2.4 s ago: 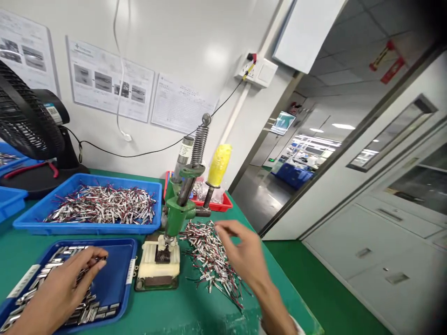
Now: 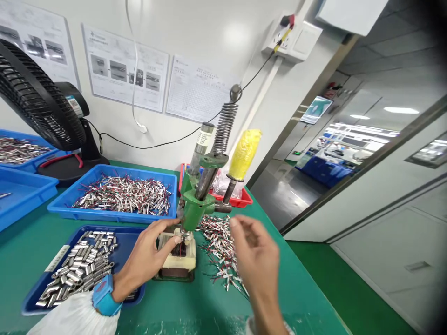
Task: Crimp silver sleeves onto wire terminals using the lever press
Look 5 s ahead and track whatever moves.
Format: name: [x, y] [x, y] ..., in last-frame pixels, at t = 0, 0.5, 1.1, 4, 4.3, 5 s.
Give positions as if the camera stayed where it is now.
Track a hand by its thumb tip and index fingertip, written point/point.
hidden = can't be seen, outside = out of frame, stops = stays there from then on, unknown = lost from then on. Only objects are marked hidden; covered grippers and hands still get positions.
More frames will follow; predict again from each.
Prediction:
yellow-handled press lever: [244, 154] [280, 206] [243, 155] stops
silver metal sleeve: hidden hidden hidden hidden [136, 234] [173, 230]
right hand: [232, 220]/[231, 220] [306, 144]/[253, 168] [251, 237]/[246, 237] unknown

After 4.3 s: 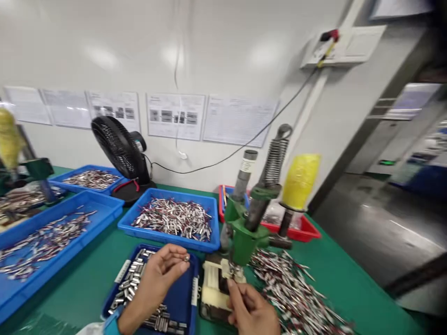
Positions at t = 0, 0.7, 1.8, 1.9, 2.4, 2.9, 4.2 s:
yellow-handled press lever: [300, 181] [300, 181] [379, 262] [397, 280] [302, 183] stops
silver metal sleeve: [186, 258] [222, 260] [230, 264] [229, 280] [233, 269] hidden hidden
wire terminal with red and black leads: [231, 276] [232, 275] [232, 276] [231, 293] [233, 279] [170, 254] hidden
wire terminal with red and black leads: hidden hidden hidden hidden hidden [277, 275] [235, 279]
left hand: [190, 261]/[185, 255] [223, 261]/[223, 256] [228, 269]/[228, 263] [228, 270]/[229, 264] [239, 272]/[237, 273] [174, 246]/[179, 247] [223, 260]/[222, 253]

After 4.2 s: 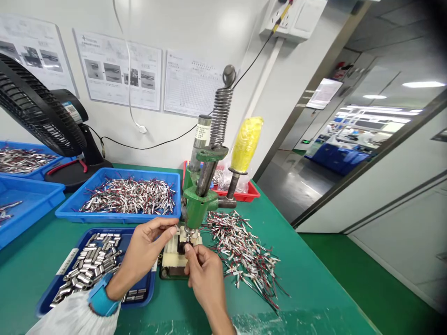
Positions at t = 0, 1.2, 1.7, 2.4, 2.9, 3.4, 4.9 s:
silver metal sleeve: hidden hidden hidden hidden hidden [140, 240] [171, 228]
wire terminal with red and black leads: hidden hidden hidden hidden hidden [214, 230] [187, 240]
left hand: [176, 229]/[177, 223] [190, 241]/[189, 225] unknown

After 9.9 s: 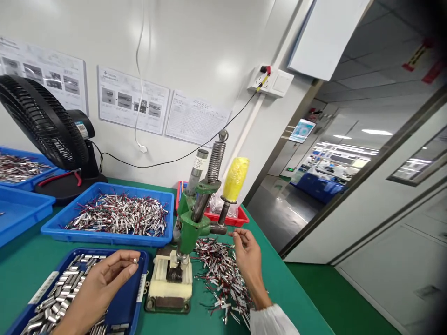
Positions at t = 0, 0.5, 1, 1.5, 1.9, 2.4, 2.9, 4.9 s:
silver metal sleeve: [135, 261] [141, 260] [143, 259] [174, 254] [180, 256] [178, 258] [178, 262] hidden
wire terminal with red and black leads: [231, 234] [207, 261] [181, 264] [179, 265] [180, 268] [177, 269] [177, 273] hidden
left hand: [137, 263]/[138, 256] [144, 265]/[145, 258] [145, 263]/[143, 253] [173, 256]/[175, 251] [178, 255]/[182, 257] [175, 260]/[179, 250] [179, 262]/[181, 255] unknown
right hand: [235, 233]/[233, 233] [214, 263]/[213, 259] [180, 274]/[180, 270] [177, 266]/[178, 286] [178, 267]/[179, 287] [239, 195]/[248, 188] [253, 184]/[259, 178] unknown

